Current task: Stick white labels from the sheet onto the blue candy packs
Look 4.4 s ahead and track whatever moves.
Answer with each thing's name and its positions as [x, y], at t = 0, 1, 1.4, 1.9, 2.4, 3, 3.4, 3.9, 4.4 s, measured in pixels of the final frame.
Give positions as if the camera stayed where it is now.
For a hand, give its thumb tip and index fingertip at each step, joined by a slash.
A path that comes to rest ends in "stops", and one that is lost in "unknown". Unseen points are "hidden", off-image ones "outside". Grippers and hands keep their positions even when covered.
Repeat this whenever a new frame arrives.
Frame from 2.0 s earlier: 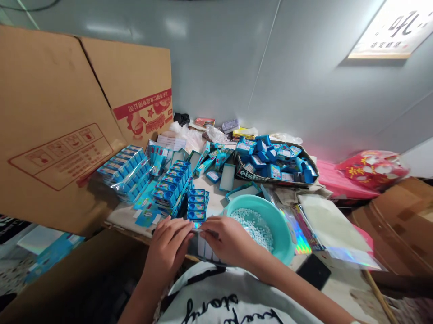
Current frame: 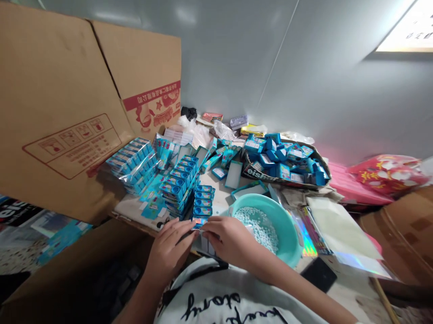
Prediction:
sheet of white labels: [206, 245] [209, 233] [213, 229] [211, 221] [236, 217] [252, 224] stops
small white label: hidden hidden hidden hidden [188, 228] [178, 232] [167, 228] [166, 236] [182, 239]
left hand: [188, 239]/[199, 234] [193, 227]/[205, 222] [201, 224]/[208, 219] [208, 230]/[215, 226] [196, 225]/[189, 219] [181, 231]/[167, 217] [169, 236]/[153, 224] [169, 245]/[174, 245] [178, 245]/[181, 243]
right hand: [207, 233]/[202, 239] [211, 222]/[206, 227] [214, 217]/[210, 223] [222, 215]/[217, 221] [242, 205]/[239, 209] [195, 236]/[189, 221] [178, 234]/[175, 227] [168, 239]/[169, 225] [184, 234]/[187, 233]

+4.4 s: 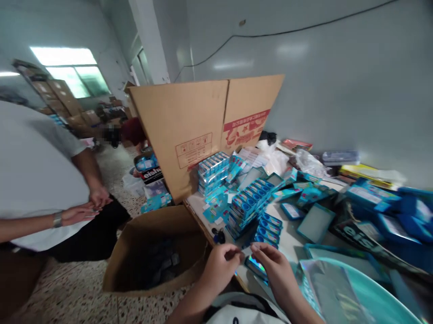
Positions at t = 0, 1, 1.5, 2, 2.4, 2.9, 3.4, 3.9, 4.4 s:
sheet of white labels: [333, 293] [333, 293] [333, 293] [348, 297] [358, 304] [348, 308] [300, 277] [313, 266] [363, 312]
small white label: [246, 250] [262, 233] [260, 235] hidden hidden hidden hidden hidden hidden
small white label: hidden hidden hidden hidden hidden hidden hidden [254, 259] [262, 251]
left hand: [241, 253]/[243, 253] [257, 224]/[255, 231] [254, 229]/[253, 231] unknown
right hand: [252, 246]/[252, 248] [271, 235]/[270, 239] [269, 238]/[271, 239] [370, 312]/[379, 299] outside/[371, 305] [348, 299]/[333, 277] [299, 262]/[286, 253] [324, 265]/[314, 257] [279, 263]/[273, 247]

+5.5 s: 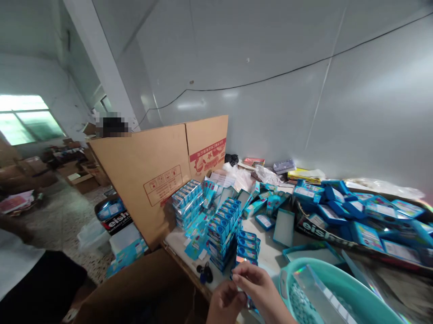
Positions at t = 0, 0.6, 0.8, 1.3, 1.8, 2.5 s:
small white label: [235, 281] [244, 276] [243, 268] [246, 249] stops
left hand: [242, 295]/[245, 296] [236, 273]/[237, 281] [238, 264]/[237, 273] [240, 243]/[240, 250] [239, 242]/[241, 252] [238, 241]/[238, 250]
right hand: [234, 274]/[234, 276] [250, 268]/[255, 269] [250, 262]/[251, 259] [250, 245]/[250, 251] [249, 243]/[252, 252] [252, 249]/[251, 251]

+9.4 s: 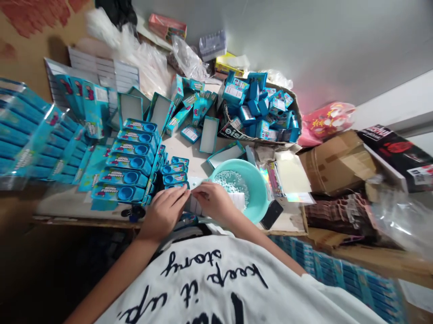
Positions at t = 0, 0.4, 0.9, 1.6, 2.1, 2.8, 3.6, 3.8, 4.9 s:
sheet of white labels: [211, 203] [212, 210] [208, 222] [221, 231] [211, 219] [210, 235] [224, 204] [234, 202] [234, 202]
row of blue candy packs: hidden hidden hidden hidden [183, 207] [183, 207] [183, 207] [183, 207] [178, 233]
small white label: hidden hidden hidden hidden hidden hidden [159, 217] [163, 214] [138, 248]
left hand: [183, 204]/[192, 193] [182, 212]/[188, 208] [174, 220]/[184, 210] [181, 232]/[192, 230] [187, 241]/[194, 237] [187, 229]/[198, 220] [162, 220]/[156, 207] [163, 214]/[158, 195] [140, 246]/[145, 218]
right hand: [198, 194]/[190, 197] [197, 207]/[188, 210] [190, 215]/[181, 219] [199, 223]/[191, 229] [218, 208]/[212, 206] [203, 220]/[195, 225] [224, 191]/[225, 182] [201, 189]/[197, 186] [179, 229]/[185, 209]

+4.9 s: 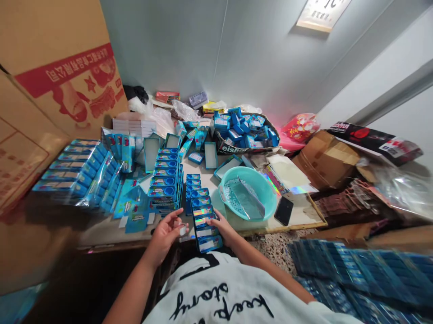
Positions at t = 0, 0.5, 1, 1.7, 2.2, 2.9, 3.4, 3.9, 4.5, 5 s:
sheet of white labels: [245, 198] [245, 198] [245, 198] [245, 198] [245, 198] [245, 198] [245, 198] [245, 198] [246, 198] [214, 177]
row of blue candy packs: [206, 229] [207, 227] [208, 219] [208, 219] [208, 219] [208, 219] [208, 215] [202, 209] [203, 210] [220, 206]
small white label: [183, 230] [193, 218] [196, 213] [200, 203] [199, 202] [198, 204] hidden hidden hidden hidden
left hand: [185, 225]/[182, 210] [196, 219]/[187, 199] [200, 216]/[191, 190] [196, 205]/[196, 203] [194, 200]/[195, 206] [193, 203]/[192, 205] [197, 222]/[199, 221] [200, 208]/[196, 211] [197, 209]/[188, 204] [214, 181]/[216, 178]
right hand: [208, 221]/[208, 209] [216, 212]/[207, 210] [202, 212]/[198, 200] [202, 196]/[204, 198] [206, 198]/[208, 200] [205, 201]/[208, 200] [216, 202]/[208, 202] unknown

